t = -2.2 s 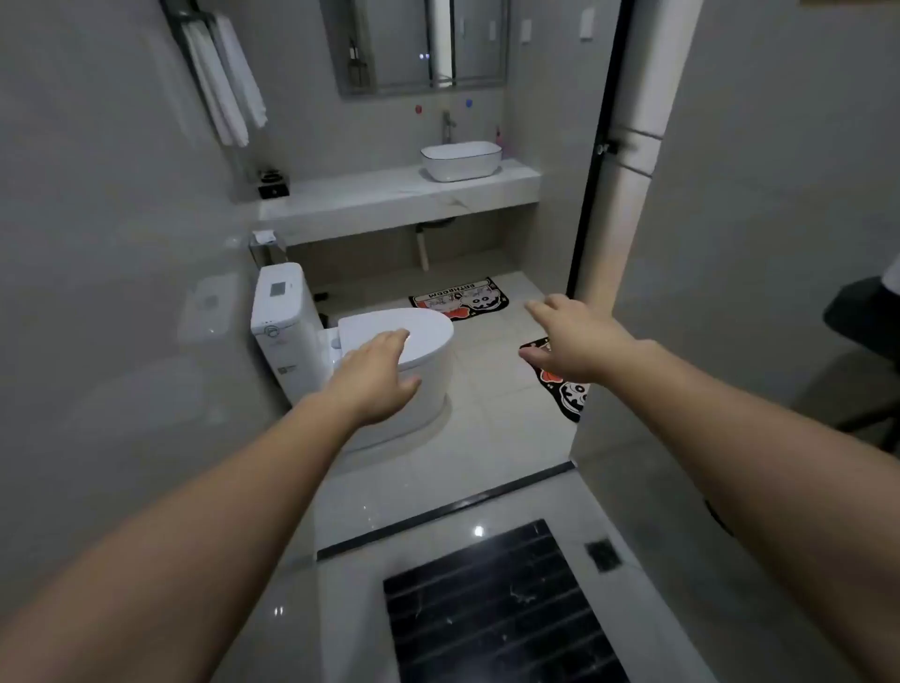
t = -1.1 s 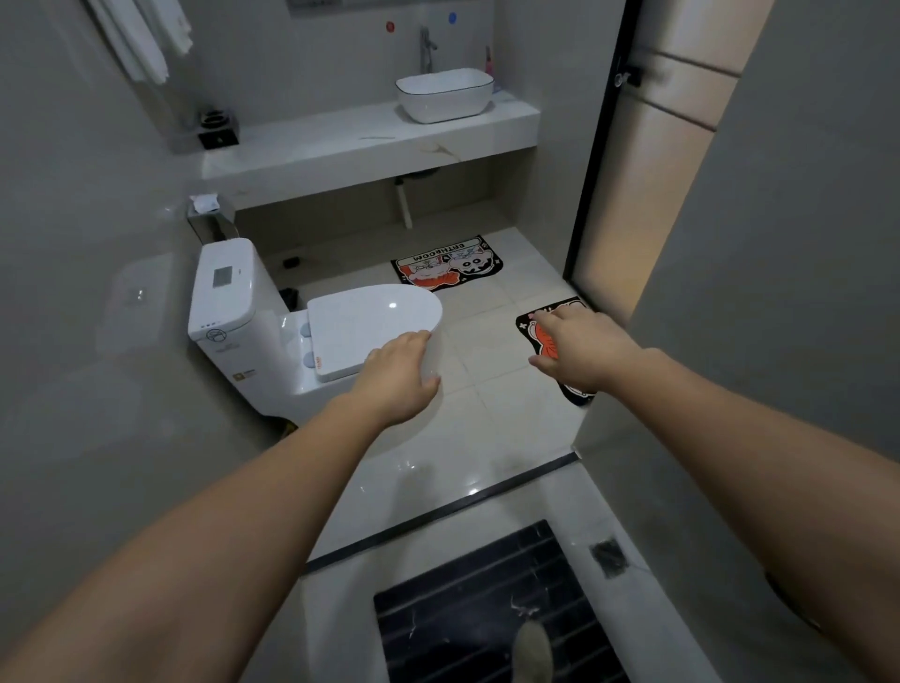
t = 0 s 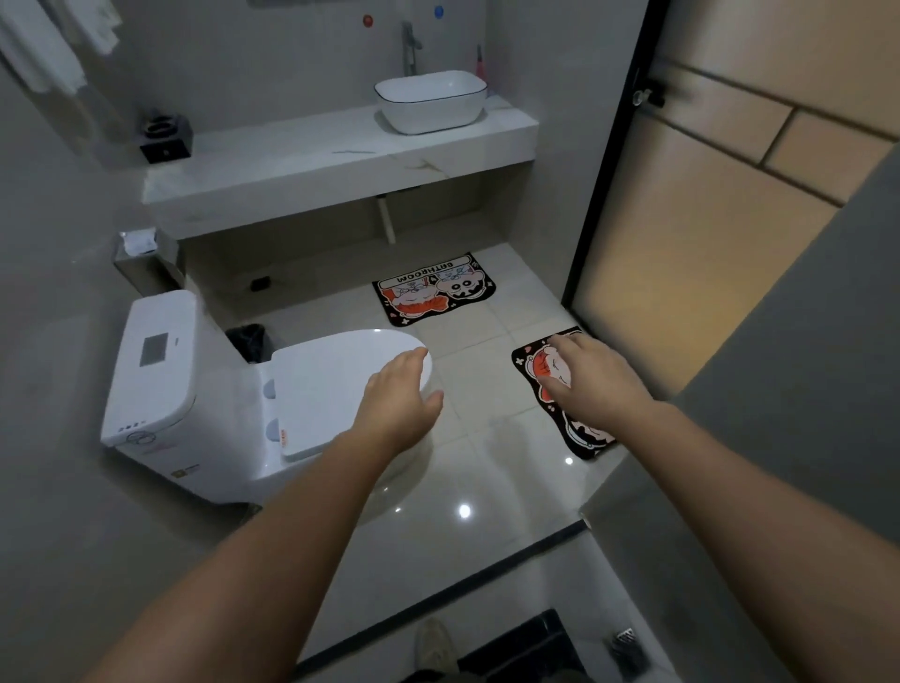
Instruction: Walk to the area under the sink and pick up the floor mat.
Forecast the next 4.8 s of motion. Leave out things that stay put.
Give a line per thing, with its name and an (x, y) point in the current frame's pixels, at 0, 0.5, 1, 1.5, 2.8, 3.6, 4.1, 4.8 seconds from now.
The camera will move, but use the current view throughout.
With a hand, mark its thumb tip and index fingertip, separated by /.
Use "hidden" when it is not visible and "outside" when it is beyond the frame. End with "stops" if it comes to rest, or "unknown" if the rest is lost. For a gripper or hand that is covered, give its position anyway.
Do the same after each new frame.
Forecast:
left hand: (441, 386)/(422, 342) (430, 340)/(417, 307) (456, 273)/(442, 249) (450, 237)/(435, 217) (440, 165)/(430, 155) (400, 172)/(399, 169) (407, 195)/(408, 192) (423, 268)/(424, 261)
right hand: (543, 374)/(553, 340) (516, 328)/(527, 305) (520, 258)/(525, 236) (508, 227)/(510, 210) (486, 152)/(484, 146) (442, 163)/(446, 164) (442, 189)/(445, 191) (451, 263)/(451, 260)

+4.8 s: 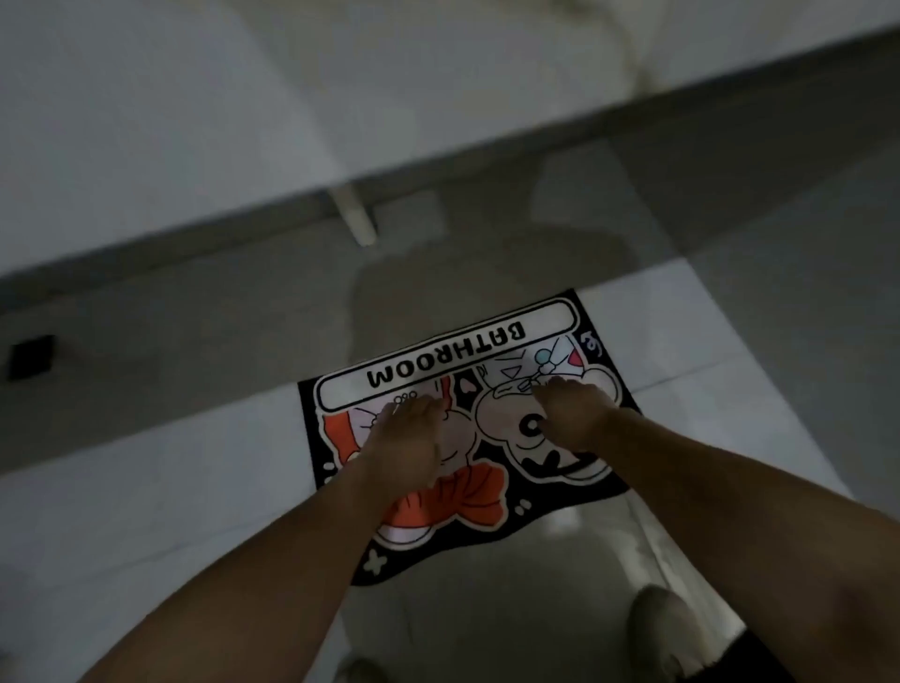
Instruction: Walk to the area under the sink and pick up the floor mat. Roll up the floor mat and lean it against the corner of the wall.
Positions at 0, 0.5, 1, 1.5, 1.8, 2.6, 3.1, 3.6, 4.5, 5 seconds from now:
cartoon bathroom floor mat: (468, 427) (468, 427) (477, 439) (476, 434) (476, 427) (481, 406) (484, 393) (494, 407) (492, 404) (490, 392)
left hand: (430, 451)/(439, 403) (480, 417)/(482, 378) (491, 390)/(493, 348) (491, 395)/(499, 356) (516, 368)/(518, 307) (470, 349)/(457, 345) (432, 327)/(469, 322) (465, 333)/(455, 331) (462, 322)/(470, 303) (450, 328)/(452, 317)
right hand: (541, 420)/(535, 388) (598, 382)/(596, 367) (598, 398)/(616, 374) (585, 386)/(593, 376) (583, 364)/(580, 348) (522, 337)/(508, 309) (566, 310)/(499, 281) (527, 357)/(487, 297) (515, 339)/(487, 278) (526, 329)/(531, 311)

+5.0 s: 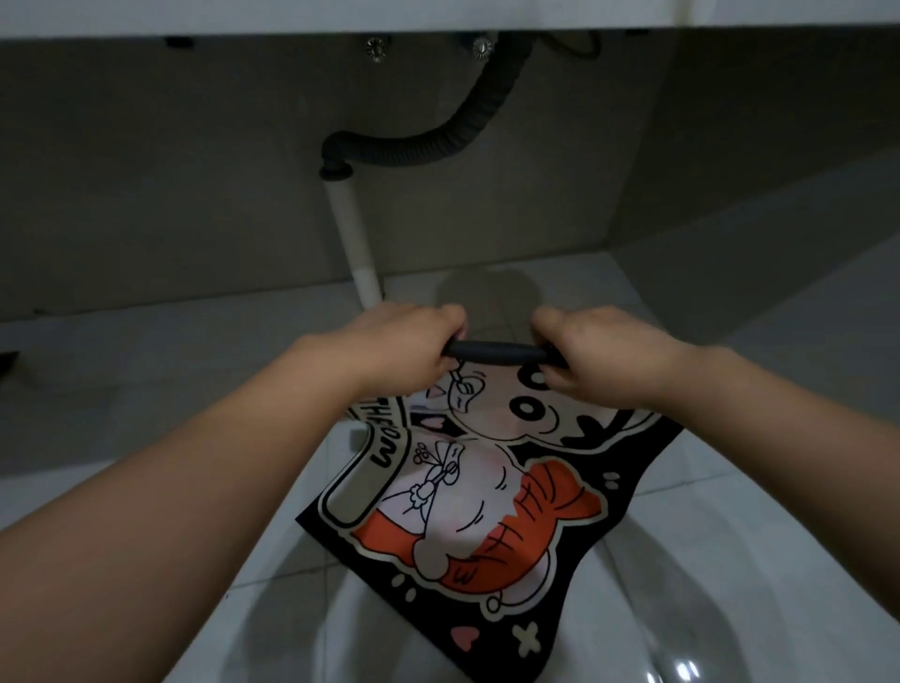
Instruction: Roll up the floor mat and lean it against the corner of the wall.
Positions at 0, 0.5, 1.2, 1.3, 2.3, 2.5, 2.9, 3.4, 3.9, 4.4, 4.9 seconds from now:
cartoon bathroom floor mat: (485, 451) (493, 451) (493, 438) (490, 431) (498, 422) (502, 422) (487, 409) (502, 396) (504, 398) (488, 399) (485, 392)
left hand: (452, 349)/(455, 337) (473, 338)/(464, 333) (477, 345)/(473, 332) (472, 351)/(464, 332) (488, 365)/(476, 344) (476, 419)/(469, 376) (479, 363)/(474, 343) (464, 396)/(465, 378) (469, 409)/(476, 362) (470, 368)/(471, 345) (460, 379)/(460, 358)
right hand: (536, 357)/(543, 339) (523, 339)/(521, 320) (528, 341)/(536, 325) (530, 350)/(526, 315) (541, 402)/(534, 383) (537, 371)/(525, 353) (520, 408)/(521, 380) (532, 371)/(526, 349) (533, 370)/(528, 350) (518, 411)/(515, 386) (513, 404)/(505, 366)

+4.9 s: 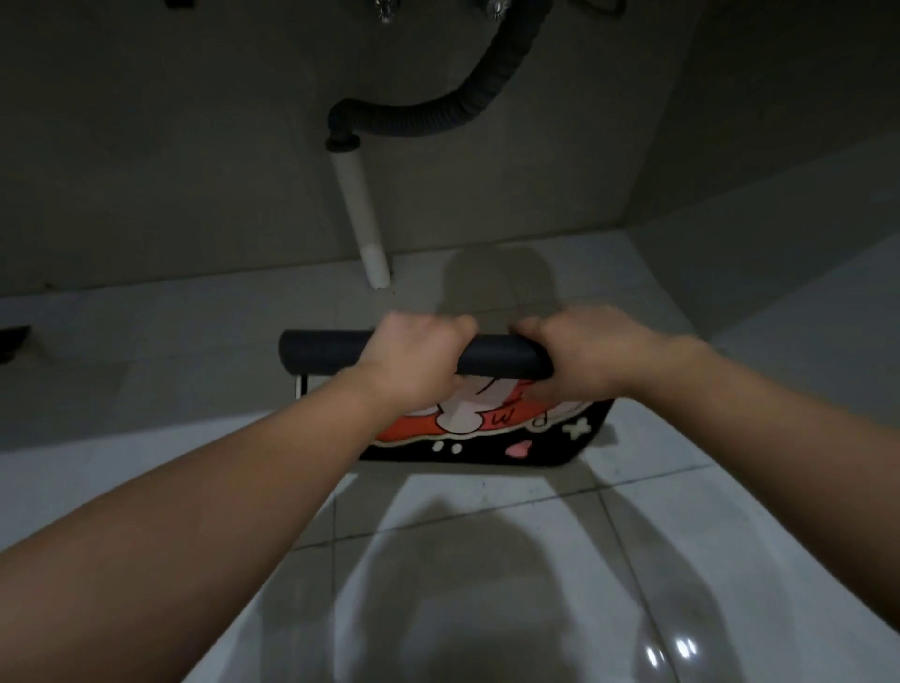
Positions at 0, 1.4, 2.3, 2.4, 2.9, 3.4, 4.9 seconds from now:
cartoon bathroom floor mat: (492, 372) (492, 375) (496, 361) (501, 355) (520, 368) (602, 371) (581, 406)
left hand: (467, 358)/(467, 336) (470, 373)/(469, 342) (463, 379)/(460, 340) (479, 395)/(469, 356) (494, 406)/(482, 361) (595, 432)/(574, 386) (610, 424)/(553, 364)
right hand: (521, 385)/(514, 346) (514, 404)/(510, 367) (517, 377)/(530, 352) (537, 358)/(542, 330) (580, 383)/(563, 359) (593, 183)/(594, 228) (501, 292)/(526, 329)

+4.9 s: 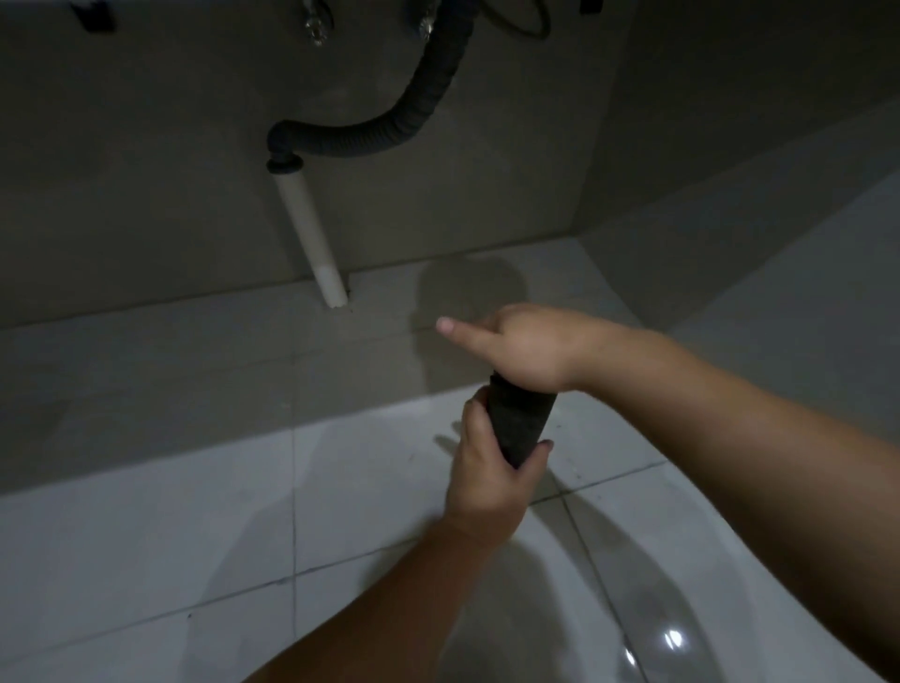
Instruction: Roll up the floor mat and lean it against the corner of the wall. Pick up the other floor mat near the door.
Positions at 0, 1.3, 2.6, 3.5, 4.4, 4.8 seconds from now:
cartoon bathroom floor mat: (516, 423) (658, 323) (643, 318) (650, 326) (650, 326) hidden
left hand: (554, 436)/(498, 379) (681, 311)/(674, 332) (663, 357)/(639, 357) (766, 486)/(789, 487) outside unknown
right hand: (431, 315)/(467, 346) (724, 348)/(712, 314) (687, 389)/(683, 374) (885, 570)/(870, 539) unknown

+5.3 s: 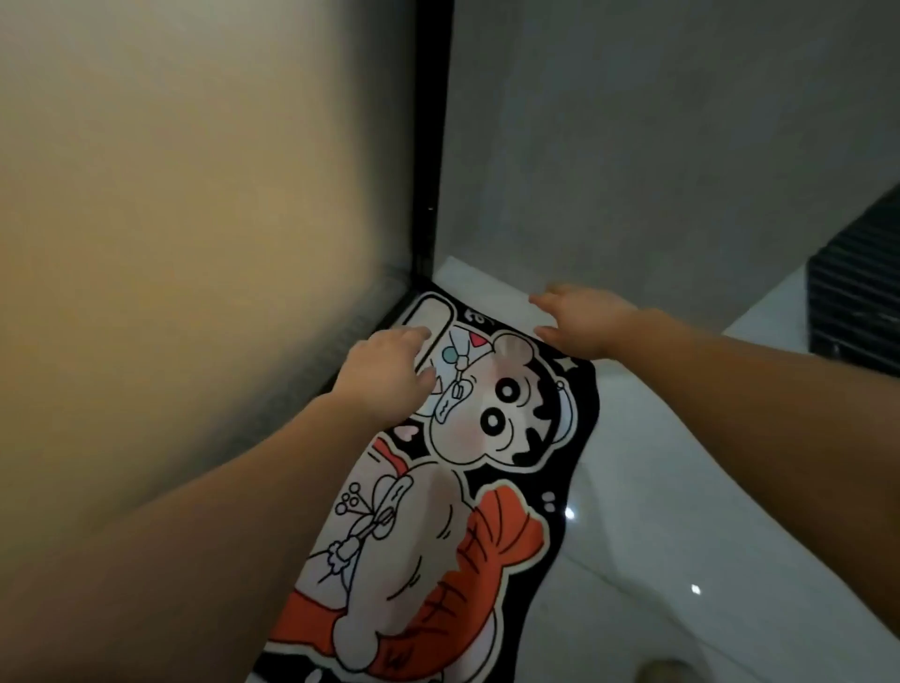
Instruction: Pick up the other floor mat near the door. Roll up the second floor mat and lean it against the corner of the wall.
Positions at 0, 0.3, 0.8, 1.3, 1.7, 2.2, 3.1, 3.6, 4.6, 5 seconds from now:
cartoon bathroom floor mat: (443, 472) (443, 472) (444, 465) (446, 450) (516, 452) (547, 442) (553, 476) (548, 469) (548, 456) (542, 444)
left hand: (435, 362)/(427, 321) (437, 364)/(431, 322) (436, 387)/(437, 346) (427, 365)/(442, 328) (498, 346)/(502, 300) (460, 309)/(488, 288) (440, 336)/(475, 304) (430, 304)/(450, 297) (501, 286)/(492, 274) (485, 303)/(483, 291)
right hand: (537, 330)/(533, 298) (539, 356)/(538, 311) (535, 359)/(537, 344) (548, 335)/(547, 335) (588, 318)/(572, 306) (570, 275)/(566, 275) (599, 310)/(543, 238) (604, 277)/(539, 231) (579, 296)/(550, 236) (574, 302)/(579, 287)

